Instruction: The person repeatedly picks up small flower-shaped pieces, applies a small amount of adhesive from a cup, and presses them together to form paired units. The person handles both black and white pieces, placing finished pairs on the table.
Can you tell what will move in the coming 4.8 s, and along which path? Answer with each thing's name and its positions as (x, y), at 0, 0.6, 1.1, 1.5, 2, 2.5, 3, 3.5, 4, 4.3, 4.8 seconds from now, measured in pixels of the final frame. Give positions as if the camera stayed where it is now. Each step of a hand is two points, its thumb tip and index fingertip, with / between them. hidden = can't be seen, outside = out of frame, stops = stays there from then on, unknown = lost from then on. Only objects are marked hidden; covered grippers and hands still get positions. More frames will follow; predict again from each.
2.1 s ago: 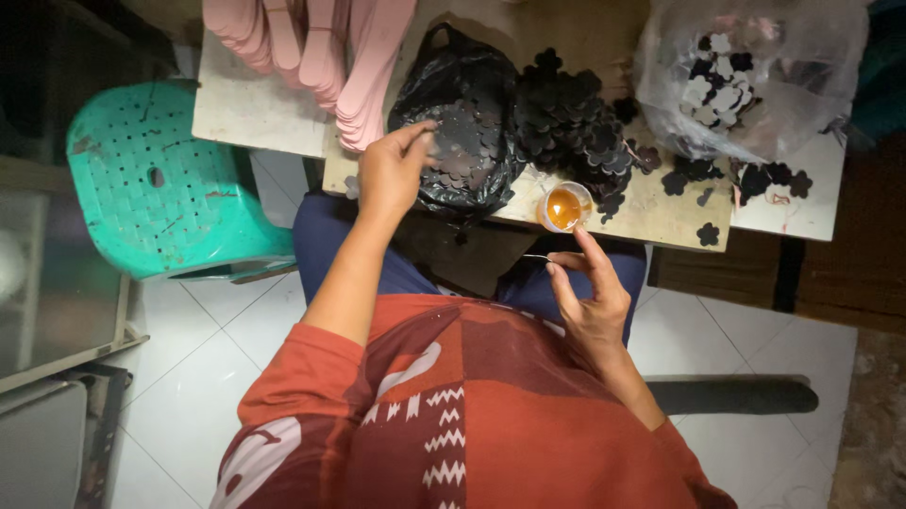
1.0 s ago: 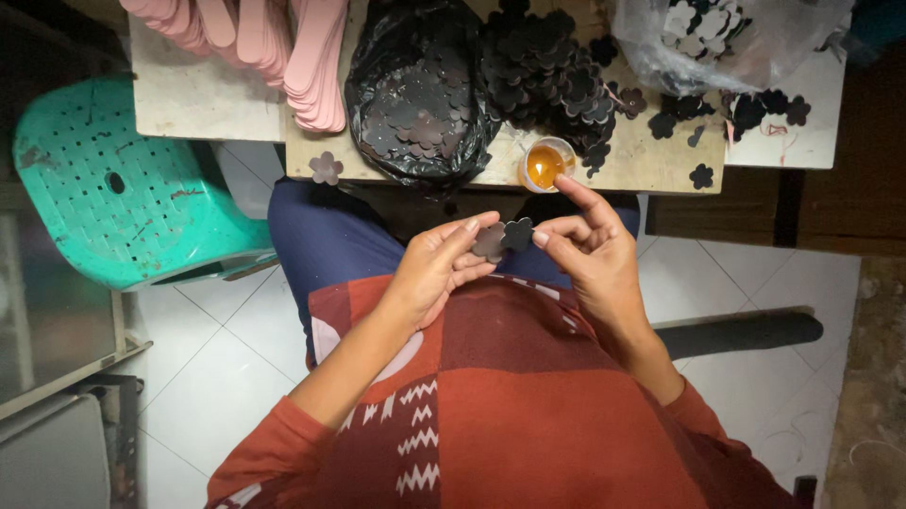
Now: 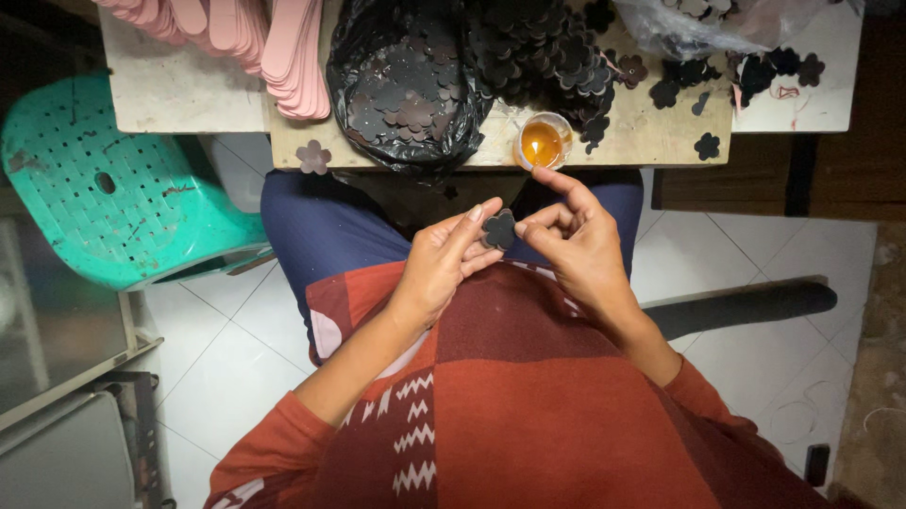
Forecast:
black flower cutout with white back: (500, 229) (499, 226) (495, 225) (493, 227) (493, 228) (493, 226) (496, 222) (490, 221) (494, 227) (503, 227) (506, 212)
left hand: (474, 213)/(498, 203) (493, 228)/(498, 199) (491, 227)/(491, 193) (490, 227)/(481, 191) (490, 227)/(484, 194) (466, 208)/(478, 193) (496, 237)/(487, 194) (487, 225)/(480, 192) (492, 231)/(489, 193) (505, 241)/(506, 199) (504, 228)/(503, 187)
right hand: (523, 227)/(537, 175) (520, 225)/(535, 172) (516, 226)/(533, 172) (510, 228)/(526, 173) (512, 229)/(527, 173) (514, 225)/(528, 171) (514, 223)/(529, 172) (531, 204)/(537, 165) (512, 226)/(525, 169) (521, 224)/(529, 173) (528, 210)/(539, 160)

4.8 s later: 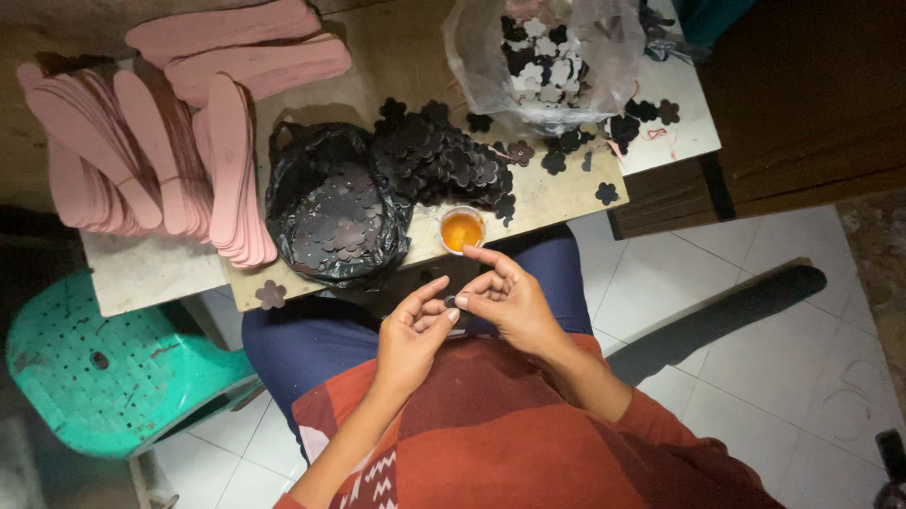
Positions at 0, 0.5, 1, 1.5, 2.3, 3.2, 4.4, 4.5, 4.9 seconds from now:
black flower cutout with white back: (452, 303) (428, 154) hidden hidden hidden hidden hidden hidden hidden
black flower cutout with white back: hidden hidden hidden hidden hidden (504, 282) (401, 300) (409, 303) (413, 301)
left hand: (455, 316)/(446, 281) (419, 158)/(410, 136) (398, 192)/(382, 160) (374, 293)/(366, 269) (400, 293)/(394, 270) (478, 307)/(474, 271) (404, 308)/(399, 287) (406, 308)/(404, 291) (403, 302)/(406, 282)
right hand: (465, 298)/(467, 253) (504, 270)/(514, 233) (565, 180)/(600, 153) (526, 164)/(544, 104) (563, 200)/(615, 151) (512, 287)/(556, 288) (449, 262)/(469, 243) (452, 268)/(471, 249) (455, 284)/(472, 266)

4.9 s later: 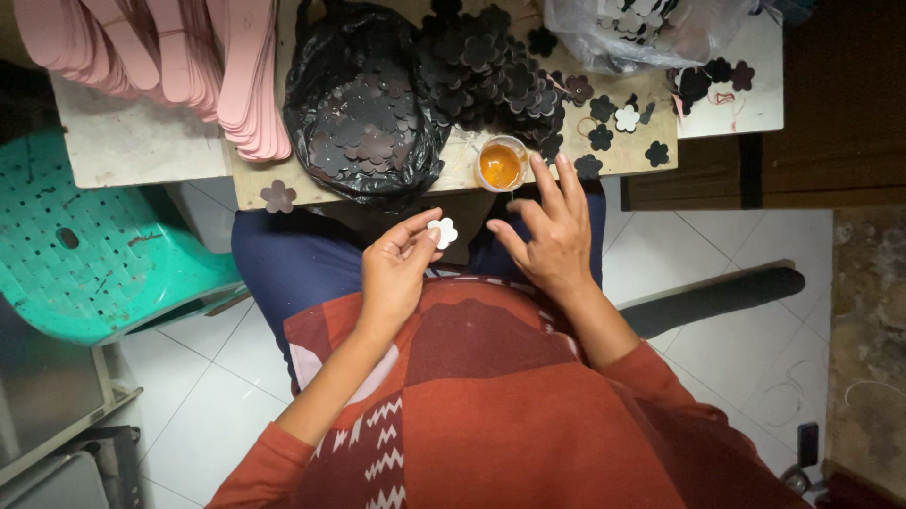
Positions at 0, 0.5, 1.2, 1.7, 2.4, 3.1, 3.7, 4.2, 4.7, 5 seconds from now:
black flower cutout with white back: (443, 233) (463, 228) (468, 234) (466, 240) (472, 250) (485, 237) (467, 240) (465, 242) (470, 247) (472, 257)
dark brown flower cutout: hidden hidden hidden hidden hidden hidden (340, 131) (388, 177) (447, 246) (450, 258)
left hand: (434, 232)/(438, 212) (446, 230)/(449, 199) (451, 236)/(454, 203) (446, 235)/(449, 202) (460, 241)/(467, 214) (379, 151)/(370, 131) (327, 132)/(330, 108) (383, 168)/(384, 158) (439, 233)/(449, 215) (435, 239)/(461, 223)
right hand: (492, 223)/(515, 208) (510, 250)/(496, 233) (487, 252)/(474, 239) (533, 258)/(523, 239) (490, 250)/(506, 192) (504, 243)/(521, 192) (488, 246)/(499, 196) (485, 248)/(497, 196) (492, 250)/(496, 196) (495, 252)/(497, 193)

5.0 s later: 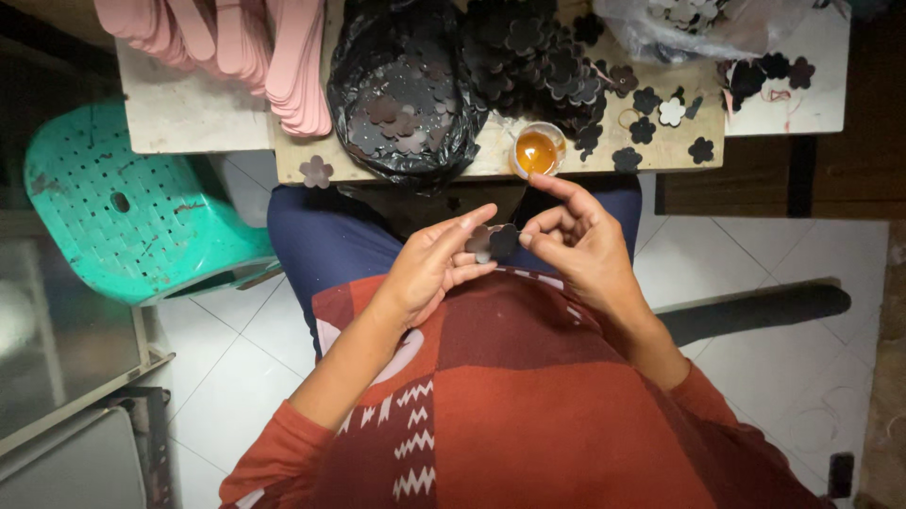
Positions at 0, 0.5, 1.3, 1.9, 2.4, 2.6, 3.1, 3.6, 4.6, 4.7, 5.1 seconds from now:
black flower cutout with white back: (503, 242) (492, 258) (488, 260) (485, 243) (491, 241) (493, 241) (494, 244) (493, 238) hidden hidden hidden
left hand: (466, 222)/(493, 208) (463, 219)/(487, 220) (470, 228)/(490, 223) (480, 237)/(478, 198) (481, 238)/(456, 185) (484, 239)/(459, 185) (497, 256)/(472, 189) (496, 252)/(478, 191) (456, 176)/(460, 164) (456, 198)/(458, 187) (471, 213)/(475, 199)
right hand: (526, 238)/(533, 180) (513, 251)/(514, 186) (508, 253)/(510, 188) (522, 234)/(539, 174) (505, 245)/(518, 184) (508, 244)/(521, 182) (509, 242)/(520, 186) (507, 236)/(521, 181) (662, 153)/(710, 116) (656, 139)/(716, 95) (649, 132)/(716, 77)

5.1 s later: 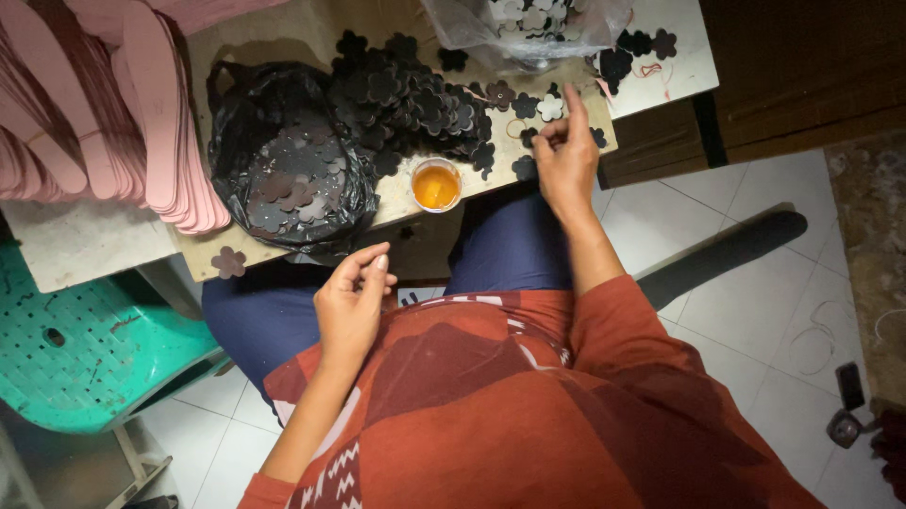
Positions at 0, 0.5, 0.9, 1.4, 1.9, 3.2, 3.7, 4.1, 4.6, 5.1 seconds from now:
black flower cutout with white back: (531, 137) (449, 254) (379, 262) (376, 259) (390, 239) (390, 262) (394, 255) (410, 254) stops
left hand: (383, 261)/(384, 246) (433, 257)/(431, 227) (357, 273)/(334, 237) (351, 269)/(325, 232) (378, 261)/(306, 210) (371, 265)/(366, 238) (375, 261)/(367, 229) stops
right hand: (534, 135)/(572, 73) (464, 250)/(485, 177) (388, 326)/(392, 241) (394, 290)/(415, 202) (414, 283)/(426, 220) (426, 227)/(447, 201) (451, 257)/(465, 249) (427, 276)/(408, 262) (420, 275)/(399, 262) (488, 287)/(478, 295)

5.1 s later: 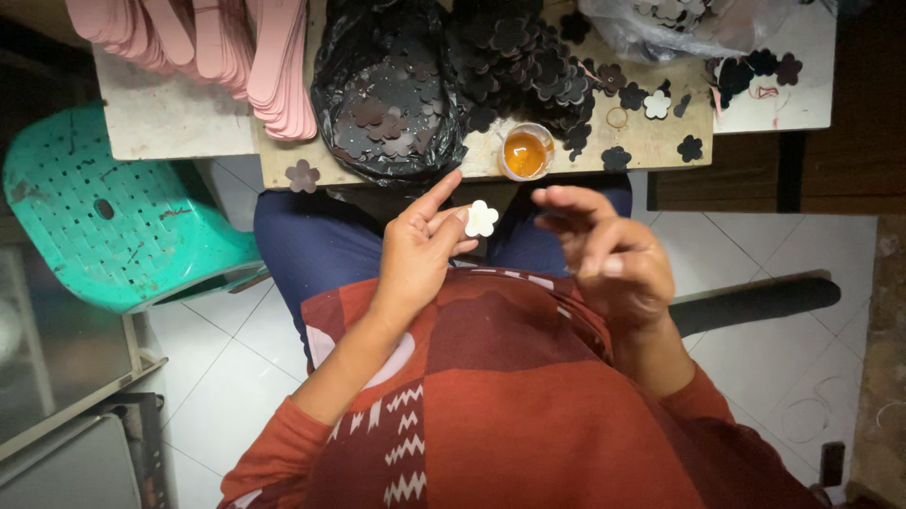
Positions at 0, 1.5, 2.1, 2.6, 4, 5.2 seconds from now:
black flower cutout with white back: (481, 218) (486, 223) (490, 231) (484, 243) (479, 244) (480, 236)
dark brown flower cutout: hidden (378, 119) (474, 244) (472, 246) (472, 248) hidden
left hand: (464, 214)/(457, 174) (369, 117)/(361, 101) (470, 232)/(482, 212) (451, 218)/(482, 209) (474, 240)/(477, 205) (470, 233)/(457, 189)
right hand: (593, 261)/(585, 264) (507, 229)/(522, 179) (510, 228)/(521, 177) (505, 237)/(513, 184) (500, 238)/(514, 178) (492, 243)/(508, 179)

